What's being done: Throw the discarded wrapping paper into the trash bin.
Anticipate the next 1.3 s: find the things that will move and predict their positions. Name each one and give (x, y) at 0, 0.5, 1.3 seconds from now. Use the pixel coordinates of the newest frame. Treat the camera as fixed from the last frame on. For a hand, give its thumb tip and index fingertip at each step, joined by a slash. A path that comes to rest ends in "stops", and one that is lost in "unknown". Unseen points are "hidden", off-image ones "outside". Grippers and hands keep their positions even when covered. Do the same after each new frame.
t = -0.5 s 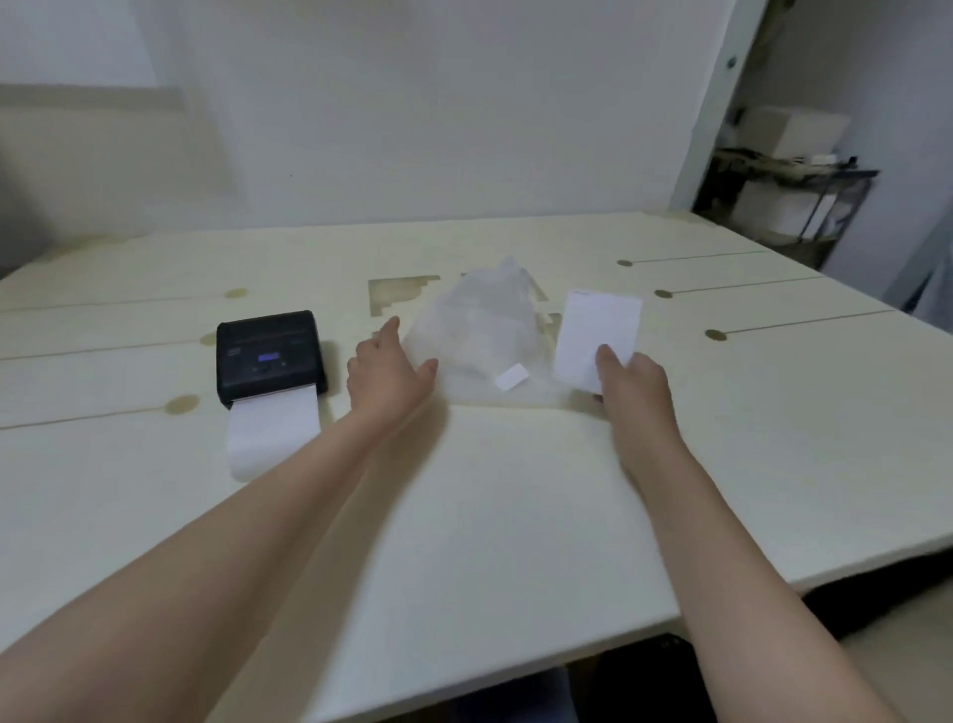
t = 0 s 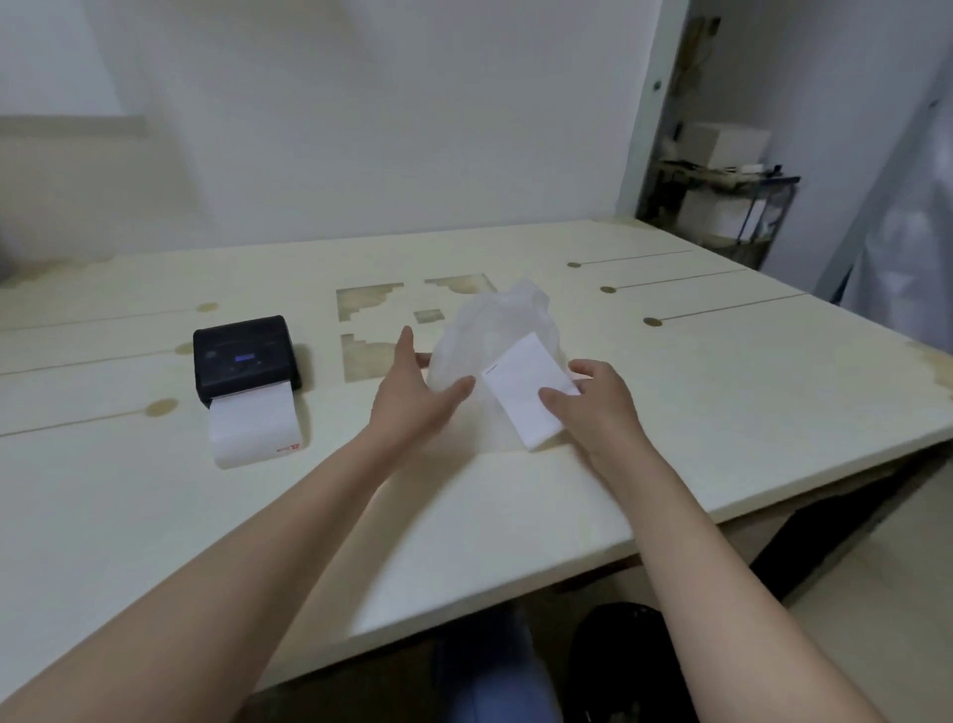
translucent white wrapping bag: (488, 358) (695, 538) (656, 669)
small white paper sheet: (530, 388) (752, 576) (677, 688)
left hand: (473, 382)/(403, 324) (697, 512)/(710, 462) (626, 670)/(628, 636)
right hand: (545, 389)/(563, 366) (768, 580)/(755, 578) (690, 710)/(696, 711)

